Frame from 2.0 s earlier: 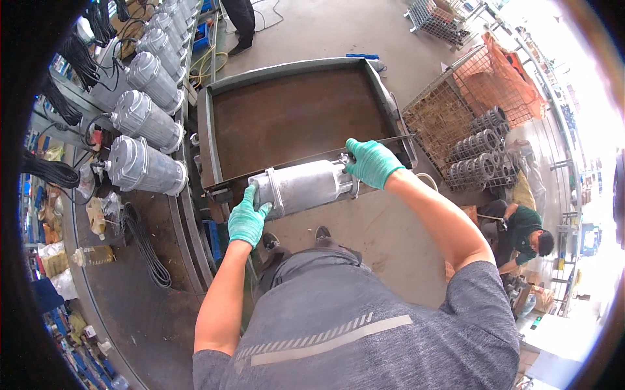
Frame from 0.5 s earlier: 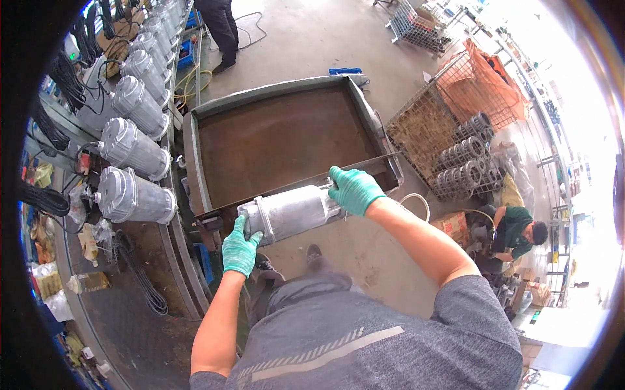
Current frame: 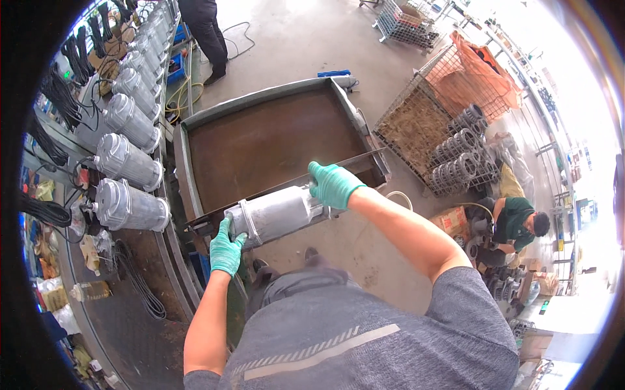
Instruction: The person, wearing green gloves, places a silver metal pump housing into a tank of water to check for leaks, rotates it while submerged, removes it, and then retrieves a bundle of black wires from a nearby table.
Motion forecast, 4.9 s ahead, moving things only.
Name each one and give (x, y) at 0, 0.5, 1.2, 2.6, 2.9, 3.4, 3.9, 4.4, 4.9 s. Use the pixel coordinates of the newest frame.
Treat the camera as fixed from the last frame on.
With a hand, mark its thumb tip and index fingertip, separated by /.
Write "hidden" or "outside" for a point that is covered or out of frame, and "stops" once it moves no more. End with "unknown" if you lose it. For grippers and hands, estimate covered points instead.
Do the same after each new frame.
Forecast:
silver metal pump housing: (273, 214) (272, 213) (286, 208) (295, 206) (294, 206) (293, 208) (294, 208) (289, 209) (286, 212)
left hand: (244, 235)/(229, 213) (240, 237)/(225, 213) (248, 234)/(232, 214) (222, 232)/(228, 233) (220, 225)/(224, 237) (229, 234)/(228, 222) (234, 237)/(234, 225) (225, 230)/(232, 223) (225, 238)/(229, 230)
right hand: (313, 186)/(317, 176) (385, 168)/(386, 164) (348, 182)/(336, 160) (329, 176)/(329, 168) (329, 174)/(329, 169) (328, 179)/(328, 170) (328, 181)/(328, 171) (328, 182)/(325, 170) (323, 185)/(323, 174)

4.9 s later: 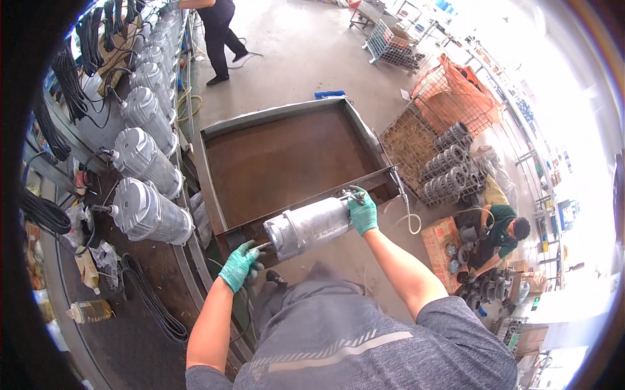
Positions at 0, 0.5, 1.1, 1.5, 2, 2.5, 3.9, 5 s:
silver metal pump housing: (310, 225) (309, 225) (304, 227) (303, 226) (296, 229) (296, 228) (306, 228) (309, 228)
air hose with metal nozzle: (398, 183) (398, 183) (398, 183) (398, 183) (398, 183) (392, 188) (249, 282) (246, 271)
left hand: (257, 251)/(258, 244) (264, 251)/(246, 250) (258, 255)/(253, 251) (257, 254)/(245, 253) (248, 257)/(236, 244) (238, 281)/(224, 274) (223, 251)/(232, 255) (232, 249)/(241, 254)
right hand: (349, 198)/(349, 188) (349, 200)/(349, 188) (347, 201)/(347, 188) (345, 200)/(345, 190) (345, 209)/(347, 189) (389, 200)/(398, 199) (344, 205)/(341, 199) (351, 204)/(343, 197)

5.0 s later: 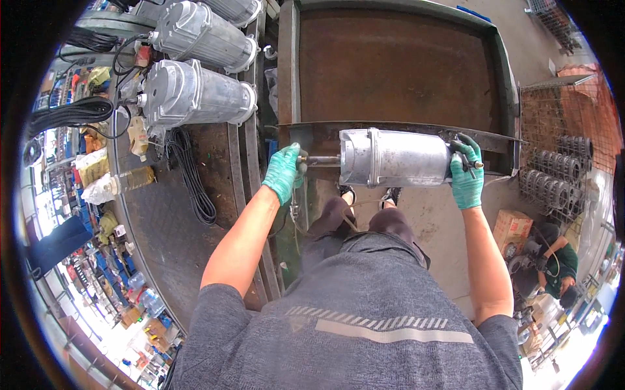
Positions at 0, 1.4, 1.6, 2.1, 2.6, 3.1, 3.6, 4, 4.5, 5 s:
silver metal pump housing: (395, 159) (398, 159) (410, 161) (410, 161) (410, 161) (397, 160) (439, 117) (433, 86) (404, 84) (395, 89)
air hose with metal nozzle: (297, 180) (302, 187) (449, 216) (525, 185) (518, 160) (517, 170) stops
bundled black power cable: (193, 177) (193, 177) (193, 177) (193, 177) (193, 177) (191, 180) (199, 159) (210, 148) (215, 148) (221, 149)
left hand: (295, 144)/(303, 153) (258, 145)/(273, 148) (380, 143)/(393, 141) (425, 191)/(426, 182) (282, 187)/(269, 179) (290, 207)/(284, 217) (299, 137)/(301, 153) (337, 88)/(329, 97) (336, 88)/(329, 101) (334, 97)/(326, 107)
right hand: (457, 158)/(453, 143) (447, 165)/(459, 141) (465, 204)/(480, 188) (513, 197)/(515, 197) (514, 171)/(520, 168) (458, 164)/(450, 153) (519, 122)/(510, 123) (473, 77)/(466, 80) (444, 89)/(437, 85) (444, 92)/(441, 87)

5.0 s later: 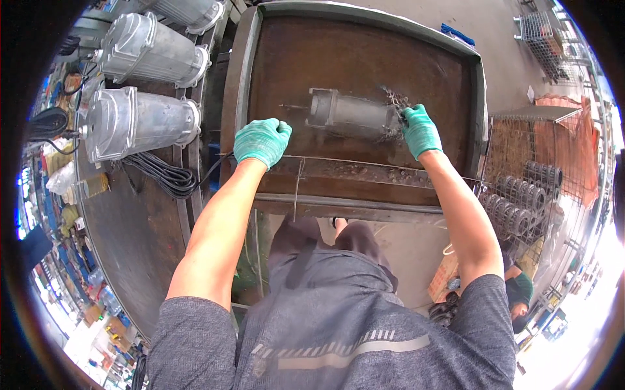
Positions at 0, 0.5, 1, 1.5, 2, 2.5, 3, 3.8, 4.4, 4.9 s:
left hand: (282, 122)/(274, 131) (282, 121)/(271, 128) (276, 120)/(264, 128) (270, 118)/(256, 127) stops
right hand: (407, 122)/(405, 116) (434, 129)/(436, 125) (465, 138)/(464, 146) (461, 139)/(460, 149) stops

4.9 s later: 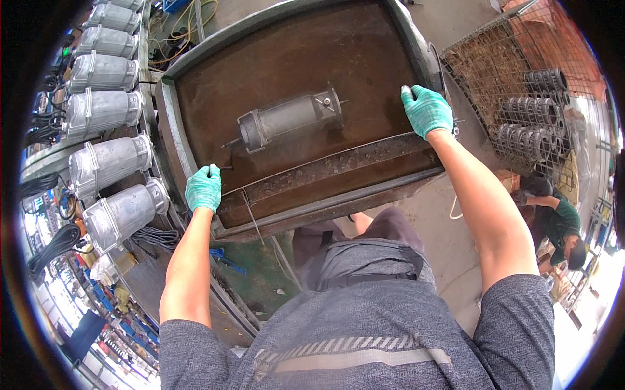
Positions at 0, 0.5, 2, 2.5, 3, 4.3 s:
left hand: (213, 164)/(210, 175) (213, 165)/(211, 174) (214, 164)/(211, 174) (214, 164)/(211, 173) (214, 163)/(213, 175) (220, 161)/(226, 169)

